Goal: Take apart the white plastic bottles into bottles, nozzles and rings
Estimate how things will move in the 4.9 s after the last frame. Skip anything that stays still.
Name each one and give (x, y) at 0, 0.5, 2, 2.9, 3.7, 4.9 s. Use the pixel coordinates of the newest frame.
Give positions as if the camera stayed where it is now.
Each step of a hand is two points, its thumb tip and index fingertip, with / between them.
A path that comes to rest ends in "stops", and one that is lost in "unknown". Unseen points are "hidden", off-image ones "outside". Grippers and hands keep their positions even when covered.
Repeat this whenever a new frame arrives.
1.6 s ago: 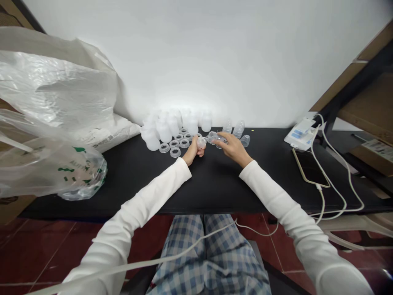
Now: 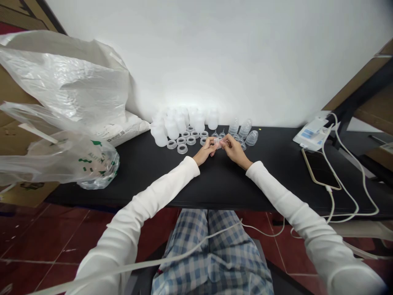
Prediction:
translucent screw ring: (217, 143) (206, 140) (208, 133) stops
clear silicone nozzle: (222, 143) (231, 139) hidden hidden hidden hidden
left hand: (220, 144)/(217, 140) (206, 133)/(208, 142) (212, 151)/(217, 147) (215, 153)/(217, 150) (204, 147)/(203, 141) (205, 135)/(206, 139)
right hand: (220, 141)/(223, 144) (228, 142)/(226, 137) (220, 156)/(220, 161) (220, 156)/(219, 161) (230, 141)/(229, 142) (223, 144)/(218, 145)

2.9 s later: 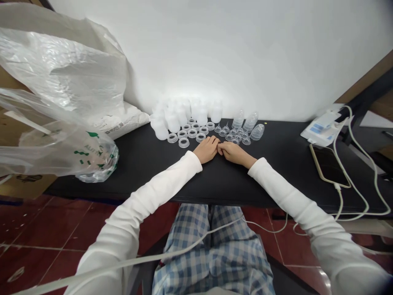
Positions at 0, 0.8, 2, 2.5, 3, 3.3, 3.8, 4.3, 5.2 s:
translucent screw ring: (201, 137) (202, 135) (212, 134) (216, 136) (223, 138) stops
left hand: (218, 147)/(220, 145) (208, 141)/(206, 135) (208, 129)/(209, 132) (212, 131)/(210, 134) (222, 139)/(219, 137) (220, 139)/(218, 136) (222, 142)/(218, 138) stops
right hand: (224, 150)/(222, 155) (234, 135)/(233, 136) (228, 138)/(222, 139) (224, 139)/(222, 137) (224, 137)/(224, 134) (223, 138)/(224, 132) (220, 141)/(222, 136) stops

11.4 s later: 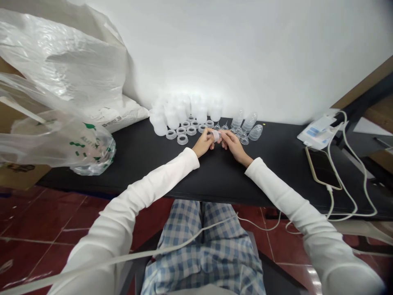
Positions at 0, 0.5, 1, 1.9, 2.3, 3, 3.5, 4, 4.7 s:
translucent screw ring: (216, 136) (218, 134) (218, 137) (223, 130) (219, 135) (216, 136) stops
clear silicone nozzle: (220, 136) (222, 133) (222, 135) (227, 131) (223, 133) (221, 136) (222, 139) stops
white plastic bottle: (159, 125) (159, 125) (155, 119) (209, 137) (206, 137) (204, 139) (206, 138) (206, 135) (204, 139)
left hand: (219, 136)/(213, 133) (189, 122)/(185, 111) (163, 119)/(147, 108) (204, 141)/(215, 135) (204, 139)/(211, 129) (205, 143)/(210, 129) (201, 140)/(214, 135) (203, 139)/(212, 128) (205, 144)/(213, 130)
right hand: (222, 133)/(218, 133) (223, 132)/(224, 133) (223, 132)/(224, 134) (230, 129)/(229, 128) (225, 133)/(224, 131) (218, 142)/(219, 134) (221, 136)/(220, 145) (222, 136)/(217, 133) (217, 143)/(216, 138)

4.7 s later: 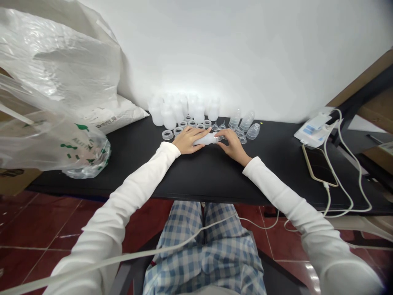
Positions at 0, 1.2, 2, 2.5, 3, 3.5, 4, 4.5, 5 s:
clear dome cap: (254, 130) (254, 130) (254, 130) (254, 130) (254, 130) (256, 127) (263, 123) (226, 136) (221, 140)
right hand: (215, 142)/(213, 137) (216, 142)/(213, 135) (213, 145)/(212, 135) (214, 139)/(215, 133) (216, 138)/(217, 135) (250, 122)/(249, 121) (255, 120)/(259, 117) (227, 134)/(227, 129) (216, 146)/(219, 138)

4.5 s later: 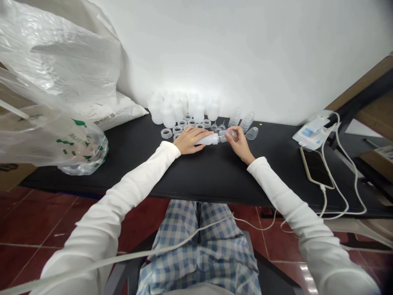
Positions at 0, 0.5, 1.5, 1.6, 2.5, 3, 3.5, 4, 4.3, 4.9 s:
white plastic bottle: (204, 140) (204, 140) (207, 139) (209, 141) (208, 142) (206, 141) (211, 139) (207, 140) (212, 142) (207, 141)
left hand: (203, 143)/(212, 133) (204, 143)/(212, 132) (209, 145)/(214, 128) (210, 145)/(215, 132) (211, 149)/(215, 135) (210, 147)/(212, 133) (213, 146)/(218, 135) (211, 146)/(213, 133) (215, 149)/(218, 136) (213, 147)/(213, 133)
right hand: (226, 134)/(227, 129) (216, 146)/(218, 138) (219, 138)/(219, 132) (221, 132)/(221, 135) (220, 132)/(221, 141) (218, 141)/(217, 134) (223, 128)/(224, 144) (217, 139)/(219, 135) (223, 129)/(228, 144) (219, 137)/(219, 136)

